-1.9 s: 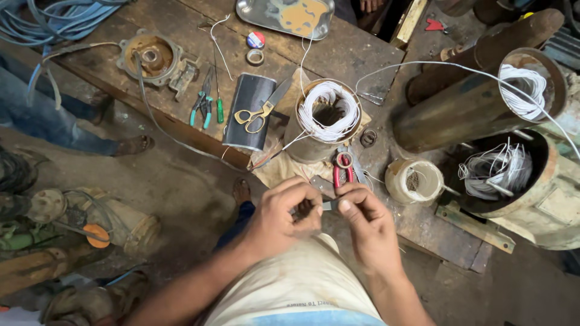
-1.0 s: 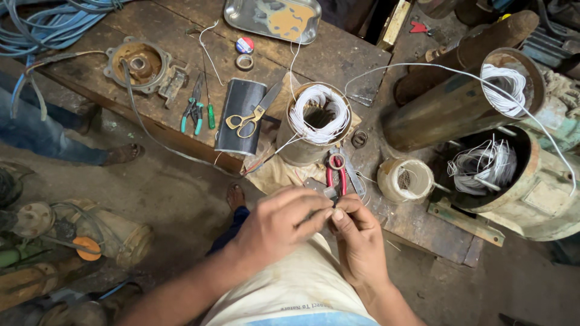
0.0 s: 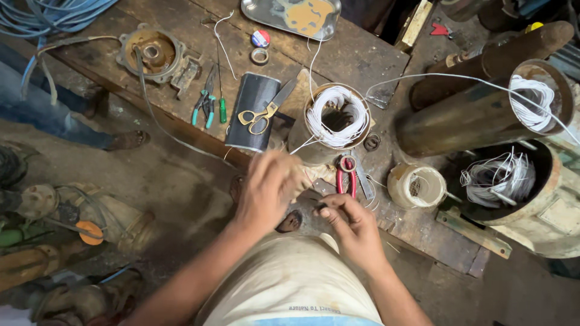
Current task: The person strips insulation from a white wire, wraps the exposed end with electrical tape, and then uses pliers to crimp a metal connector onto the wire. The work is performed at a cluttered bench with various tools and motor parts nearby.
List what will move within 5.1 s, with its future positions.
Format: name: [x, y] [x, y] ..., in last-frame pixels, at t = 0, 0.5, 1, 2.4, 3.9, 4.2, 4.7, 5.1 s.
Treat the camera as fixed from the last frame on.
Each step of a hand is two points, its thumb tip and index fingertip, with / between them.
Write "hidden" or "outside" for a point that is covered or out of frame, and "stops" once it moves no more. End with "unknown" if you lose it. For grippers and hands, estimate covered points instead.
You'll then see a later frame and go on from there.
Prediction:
black rubber tape strip: [314, 201] [292, 196] [272, 176] [244, 123] [242, 133] [239, 111] [244, 86] [233, 101]
white lead wire spliced to grey cable: [286, 149] [292, 133] [258, 142] [252, 139] [256, 145] [250, 137] [251, 133] [253, 138]
left hand: [305, 177]/[299, 165] [294, 127]/[285, 130] [241, 142]/[241, 120] [233, 132]/[233, 121] [230, 143]/[231, 125] [230, 130]/[230, 116] [231, 124]/[231, 113] [230, 131]/[227, 121]
right hand: [323, 212]/[320, 205] [298, 198]/[297, 196] [263, 155]/[262, 158] [260, 124]/[255, 108] [273, 89]/[262, 77] [269, 113]/[243, 75] [246, 106]/[253, 56] [258, 97]/[235, 82]

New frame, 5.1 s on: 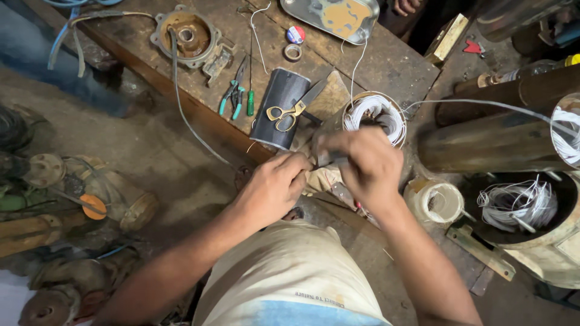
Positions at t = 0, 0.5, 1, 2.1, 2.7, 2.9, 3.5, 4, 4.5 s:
black rubber tape strip: [319, 158] [312, 150] [313, 171] [312, 156] [327, 191] [316, 144] [321, 166] [312, 143] [319, 167]
white lead wire spliced to grey cable: [308, 169] [311, 165] [309, 171] [306, 163] [312, 167] [317, 160] [315, 165] [321, 167] [315, 166]
left hand: [304, 174]/[303, 166] [312, 176]/[312, 161] [308, 177]/[314, 167] [310, 171]/[307, 161] [305, 178]/[308, 159] [312, 173]/[316, 154] [312, 168]/[312, 163] [319, 176]/[316, 164] [310, 169]/[314, 164]
right hand: [339, 155]/[326, 146] [317, 135]/[313, 121] [323, 178]/[317, 172] [321, 150]/[319, 137] [332, 167]/[326, 159] [325, 142]/[324, 131] [327, 176]/[324, 172] [321, 143]/[322, 132] [327, 170]/[324, 167]

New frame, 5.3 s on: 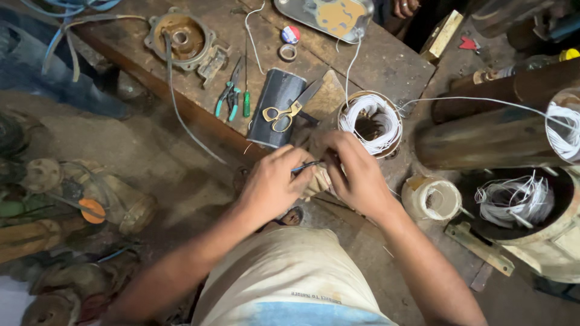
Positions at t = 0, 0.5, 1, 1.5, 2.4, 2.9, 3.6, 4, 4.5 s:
black rubber tape strip: [308, 165] [314, 194] [305, 149] [315, 177] [313, 169] [318, 152] [318, 168] [318, 146] [319, 166]
white lead wire spliced to grey cable: [304, 166] [302, 169] [312, 166] [310, 170] [308, 168] [311, 167] stops
left hand: [309, 172]/[305, 164] [299, 174]/[299, 165] [310, 174]/[311, 160] [307, 173]/[307, 164] [312, 174]/[318, 170] [308, 175]/[307, 167] [313, 171]/[319, 167] [313, 174]/[313, 164] [316, 167]/[322, 165]
right hand: [327, 164]/[322, 147] [323, 174]/[314, 169] [314, 145]/[318, 137] [324, 175]/[321, 179] [327, 182]/[319, 167] [330, 148]/[324, 136] [327, 176]/[325, 175] [330, 147]/[327, 131] [333, 176]/[327, 162]

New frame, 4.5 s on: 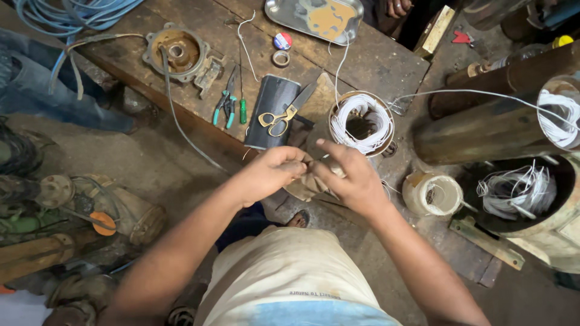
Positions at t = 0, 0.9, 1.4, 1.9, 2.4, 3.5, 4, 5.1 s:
black rubber tape strip: [309, 167] [310, 160] [304, 162] [308, 165] [295, 172] [309, 167] [317, 150] [310, 145]
white lead wire spliced to grey cable: [305, 165] [304, 162] [295, 168] [296, 168] [285, 172] [305, 168] [310, 166] [316, 163]
left hand: [307, 167]/[314, 165] [309, 166]/[308, 162] [306, 169]/[305, 159] [306, 170]/[300, 168] [294, 173]/[304, 163] [315, 172]/[309, 168] [308, 175]/[307, 165] [313, 169]/[314, 160]
right hand: [322, 175]/[315, 162] [329, 167]/[323, 145] [324, 159]/[317, 143] [327, 171]/[323, 150] [320, 191]/[318, 179] [330, 165]/[325, 148] [327, 151]/[322, 140] [317, 142]/[316, 135]

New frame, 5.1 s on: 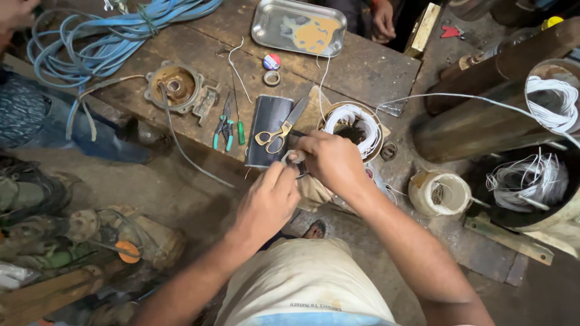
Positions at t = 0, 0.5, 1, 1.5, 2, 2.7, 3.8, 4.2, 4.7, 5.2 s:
black rubber tape strip: [294, 158] [303, 177] [301, 167] [303, 165] [301, 177] [296, 174] [298, 175] [302, 165] [299, 167] [293, 176]
clear tape backing film: hidden hidden hidden hidden hidden hidden hidden [304, 157] [303, 153] [328, 144]
left hand: [296, 183]/[296, 174] [304, 183]/[309, 178] [303, 193]/[299, 181] [300, 192]/[295, 168] [292, 175]/[288, 160] [294, 179]/[285, 159] [296, 176]/[289, 156] [298, 179]/[287, 147] [296, 176]/[285, 149] [301, 175]/[293, 168]
right hand: [300, 155]/[298, 148] [319, 192]/[310, 177] [307, 163]/[300, 157] [306, 147]/[310, 142] [301, 191]/[307, 184] [310, 178]/[304, 164] [327, 168]/[331, 167] [320, 175]/[323, 164] [310, 149]/[313, 148] [343, 134]/[341, 136]

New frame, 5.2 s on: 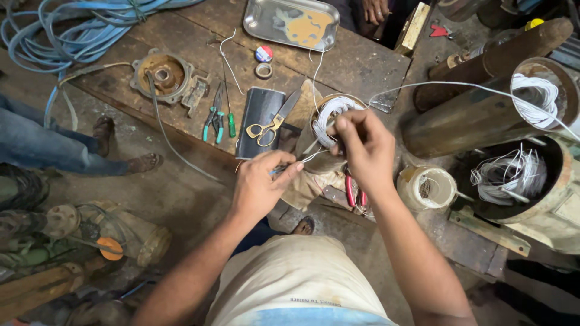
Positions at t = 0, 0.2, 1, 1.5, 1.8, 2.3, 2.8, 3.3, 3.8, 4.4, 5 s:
black rubber tape strip: [292, 166] [289, 168] [290, 160] [299, 167] [296, 159] [288, 158] [294, 153] [300, 157] [295, 150] [297, 155] [300, 149]
white lead wire spliced to grey cable: [294, 165] [292, 168] [287, 163] [293, 165] [292, 161] [286, 158] [290, 159] [295, 158] [292, 155] [293, 155] [296, 149]
clear tape backing film: [328, 134] [405, 103] hidden hidden hidden hidden hidden hidden hidden hidden hidden
left hand: [300, 165]/[292, 158] [299, 167]/[290, 162] [288, 170]/[287, 154] [297, 167]/[300, 168] [289, 168]/[288, 162] [293, 158]/[292, 156] [288, 166]/[288, 156] [296, 157]/[297, 159] [294, 164]/[291, 153] [293, 157]/[293, 158] [296, 150]/[297, 152]
right hand: [344, 124]/[341, 127] [408, 98]/[407, 99] [296, 145]/[298, 139] [311, 177]/[304, 158] [301, 158]/[302, 147] [310, 162]/[303, 145] [300, 147]/[299, 140] [312, 166]/[305, 151] [301, 145]/[299, 138] [312, 151]/[305, 140] [311, 159]/[304, 141]

